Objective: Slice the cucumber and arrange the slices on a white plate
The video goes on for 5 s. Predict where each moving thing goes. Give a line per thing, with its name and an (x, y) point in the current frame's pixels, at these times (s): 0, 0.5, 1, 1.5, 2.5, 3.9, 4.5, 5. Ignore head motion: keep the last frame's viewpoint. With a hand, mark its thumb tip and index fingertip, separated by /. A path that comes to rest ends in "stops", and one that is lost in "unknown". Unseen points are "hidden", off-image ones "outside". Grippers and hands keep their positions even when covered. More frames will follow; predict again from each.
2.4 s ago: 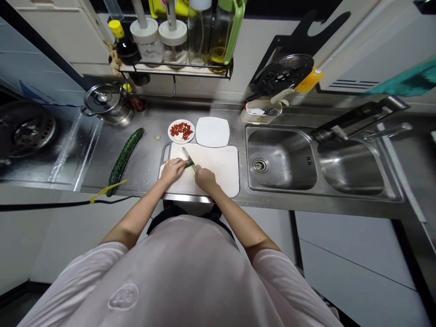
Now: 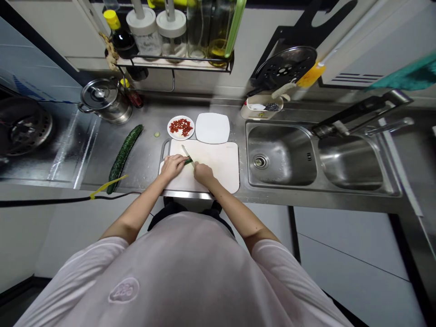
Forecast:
kitchen knife with black handle: (189, 157) (189, 156) (204, 160) (210, 171) (206, 171) (216, 154) (193, 159) (192, 161)
thin cucumber slice: hidden hidden hidden (200, 164) (157, 136) stops
left hand: (184, 162)/(189, 159) (184, 162)/(189, 159) (177, 158)/(178, 152) (194, 166)/(193, 162) (159, 139)/(158, 138) (171, 149)/(172, 148) (186, 162)/(189, 159) (186, 163)/(189, 159)
right hand: (197, 169)/(195, 167) (196, 167)/(194, 166) (212, 168)/(209, 165) (211, 171)/(208, 164) (212, 174)/(208, 166) (215, 164)/(215, 166) (200, 169)/(199, 168) (199, 171)/(198, 169)

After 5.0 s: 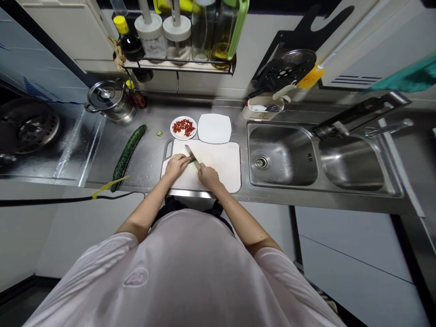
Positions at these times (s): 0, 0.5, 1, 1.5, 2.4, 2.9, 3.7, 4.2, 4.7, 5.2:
kitchen knife with black handle: (194, 160) (198, 167) (193, 160) (195, 163) (191, 158) (191, 158) (194, 161) (195, 162) (204, 165) (207, 166)
left hand: (189, 162)/(192, 159) (189, 161)/(192, 159) (189, 161)/(192, 159) (189, 161)/(192, 159) (189, 161)/(192, 159) (189, 161)/(192, 159) (189, 161)/(192, 159) (189, 161)/(191, 159) (185, 159)/(187, 155) (184, 156)/(183, 149)
right hand: (202, 171)/(201, 169) (205, 178)/(204, 176) (201, 171)/(200, 170) (202, 172)/(200, 171) (199, 169)/(197, 167) (199, 169)/(196, 167) (201, 170)/(198, 169) (201, 170)/(200, 169) (208, 170)/(208, 168) (210, 171)/(211, 162)

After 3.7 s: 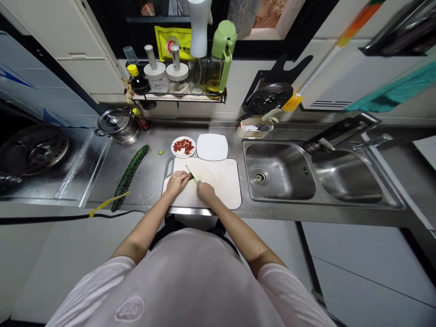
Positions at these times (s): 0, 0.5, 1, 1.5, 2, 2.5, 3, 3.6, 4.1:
kitchen knife with black handle: (193, 178) (194, 179) (203, 182) (206, 183) (206, 186) (210, 186) (215, 185) (216, 184) (215, 181)
thin cucumber slice: hidden hidden hidden (195, 173) (191, 173) (183, 166) (170, 159) (157, 151) (161, 153)
left hand: (189, 178)/(191, 176) (188, 178)/(191, 176) (185, 176)/(187, 173) (184, 174)/(183, 167) (191, 174)/(189, 172) (184, 166)/(182, 166) unknown
right hand: (201, 187)/(198, 186) (201, 187)/(200, 186) (208, 186)/(207, 185) (209, 188)/(210, 178) (208, 189)/(208, 179) (214, 192)/(215, 182) (220, 191)/(220, 182) (221, 191)/(221, 183) (219, 185)/(219, 182)

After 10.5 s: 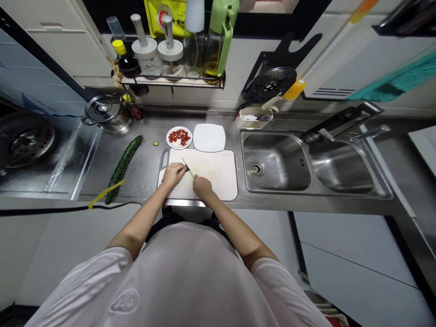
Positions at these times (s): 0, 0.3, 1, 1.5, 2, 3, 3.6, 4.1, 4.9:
kitchen knife with black handle: (190, 173) (187, 165) (191, 173) (194, 178) (204, 176) (212, 181) (215, 180) (215, 178) (197, 170)
round pale cucumber slice: hidden hidden hidden hidden (202, 171) (189, 162) (175, 153) stops
left hand: (186, 169)/(188, 168) (186, 169)/(188, 168) (186, 169)/(188, 169) (186, 169)/(188, 169) (186, 168)/(187, 167) (187, 162)/(187, 161) (172, 154)/(173, 151) (176, 155)/(174, 153) (185, 168)/(186, 167)
right hand: (198, 181)/(195, 181) (193, 175)/(191, 174) (198, 182)/(195, 181) (201, 188)/(200, 188) (209, 183)/(209, 180) (216, 190)/(217, 179) (218, 188)/(220, 179) (218, 187)/(219, 178) (202, 179)/(203, 180)

